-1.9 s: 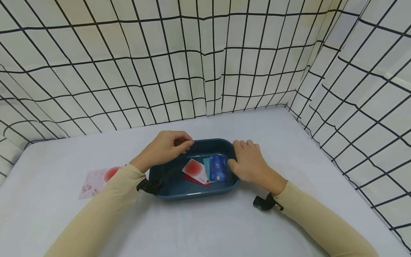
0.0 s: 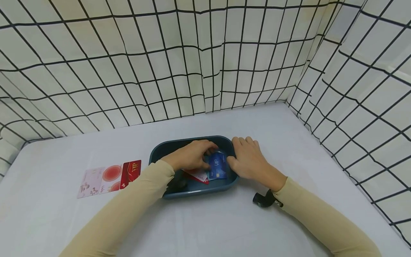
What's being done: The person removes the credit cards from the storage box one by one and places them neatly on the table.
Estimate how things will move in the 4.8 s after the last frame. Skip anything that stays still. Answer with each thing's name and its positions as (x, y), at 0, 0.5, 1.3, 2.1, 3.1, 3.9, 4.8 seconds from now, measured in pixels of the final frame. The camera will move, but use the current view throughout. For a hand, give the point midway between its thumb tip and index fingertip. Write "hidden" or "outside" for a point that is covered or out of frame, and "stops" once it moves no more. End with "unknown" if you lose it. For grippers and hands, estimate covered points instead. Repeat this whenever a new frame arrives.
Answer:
left hand: (207, 157) (208, 160) (210, 161) (214, 164) (216, 160) (212, 157) (210, 159)

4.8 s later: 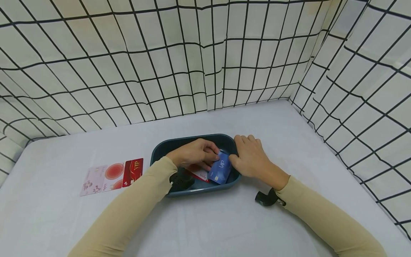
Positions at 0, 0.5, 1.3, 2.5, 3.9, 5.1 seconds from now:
blue VIP card: (220, 168) (220, 169) (219, 166) (202, 159) (158, 164) (115, 171)
left hand: (212, 157) (210, 160) (209, 155) (190, 147) (143, 153) (100, 162)

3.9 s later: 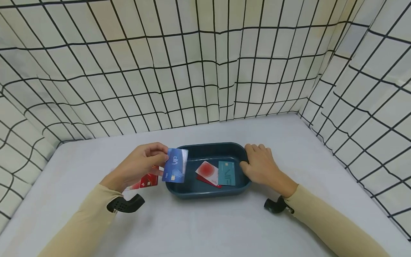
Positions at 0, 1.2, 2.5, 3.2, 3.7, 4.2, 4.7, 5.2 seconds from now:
blue VIP card: (175, 166) (136, 169) (106, 173) (95, 176) (94, 178) (96, 180) stops
left hand: (162, 155) (124, 162) (91, 171) (82, 171) stops

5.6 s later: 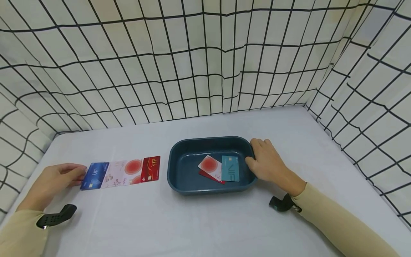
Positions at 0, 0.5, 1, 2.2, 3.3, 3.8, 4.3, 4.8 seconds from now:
left hand: (78, 167) (75, 165) (81, 156) (131, 142) (177, 138) (195, 139) (210, 143) (216, 148)

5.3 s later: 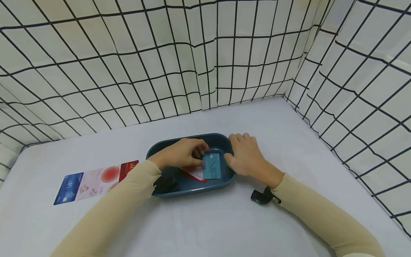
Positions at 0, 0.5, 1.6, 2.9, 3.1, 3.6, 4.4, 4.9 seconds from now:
left hand: (199, 156) (201, 158) (204, 164) (204, 158) stops

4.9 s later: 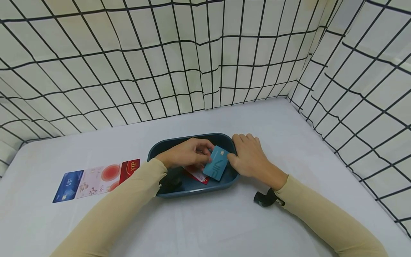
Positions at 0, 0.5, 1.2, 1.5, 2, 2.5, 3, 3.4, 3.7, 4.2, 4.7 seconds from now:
teal VIP card: (216, 163) (216, 163) (216, 162) (218, 155) (212, 148) (201, 145) (188, 145) (173, 145) (161, 145) (138, 147) (111, 150)
left hand: (205, 155) (205, 154) (206, 154) (205, 148) (198, 142) (188, 139) (174, 139) (158, 140) (145, 140) (124, 143) (96, 145)

